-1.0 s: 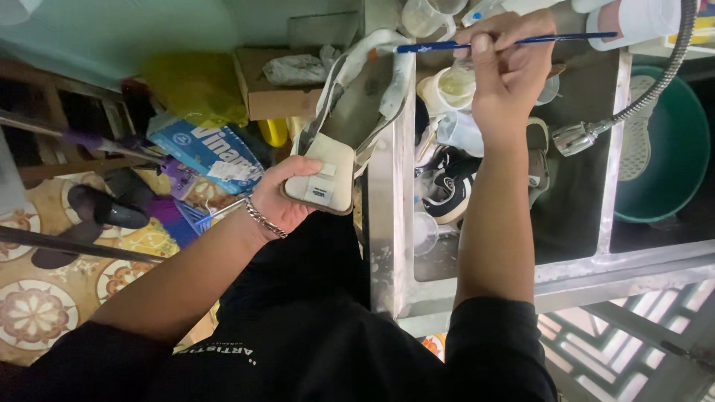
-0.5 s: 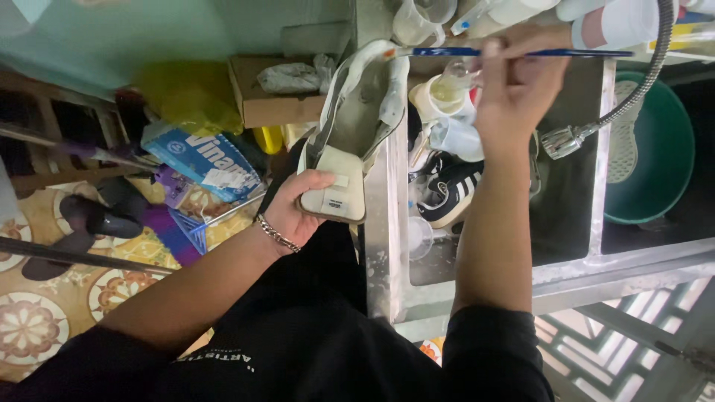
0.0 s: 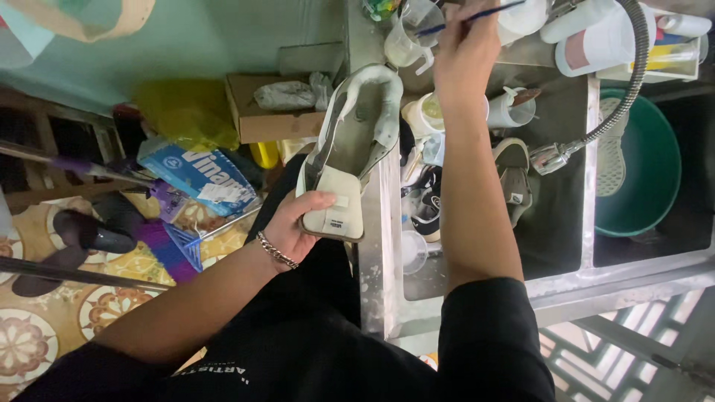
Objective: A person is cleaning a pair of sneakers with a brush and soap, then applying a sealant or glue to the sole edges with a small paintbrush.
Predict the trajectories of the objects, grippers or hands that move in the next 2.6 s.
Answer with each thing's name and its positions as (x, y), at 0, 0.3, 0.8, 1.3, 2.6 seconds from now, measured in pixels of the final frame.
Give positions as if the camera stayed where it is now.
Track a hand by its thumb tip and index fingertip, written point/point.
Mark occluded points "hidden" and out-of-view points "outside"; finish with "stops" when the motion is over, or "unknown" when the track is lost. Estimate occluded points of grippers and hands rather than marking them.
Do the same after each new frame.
white and olive sneaker: (351, 150) (349, 150) (349, 148) (348, 150) (366, 172)
small blue paintbrush: (465, 19) (490, 31) (450, 112) (453, 119) (482, 205)
left hand: (331, 197)/(344, 182) (331, 198)/(342, 184) (327, 195)/(342, 186) (330, 194)/(338, 187) (367, 224)/(348, 185)
right hand: (457, 13)/(463, 21) (492, 16)/(497, 19) (469, 106)/(476, 119) (465, 110)/(471, 126) (479, 196)/(471, 218)

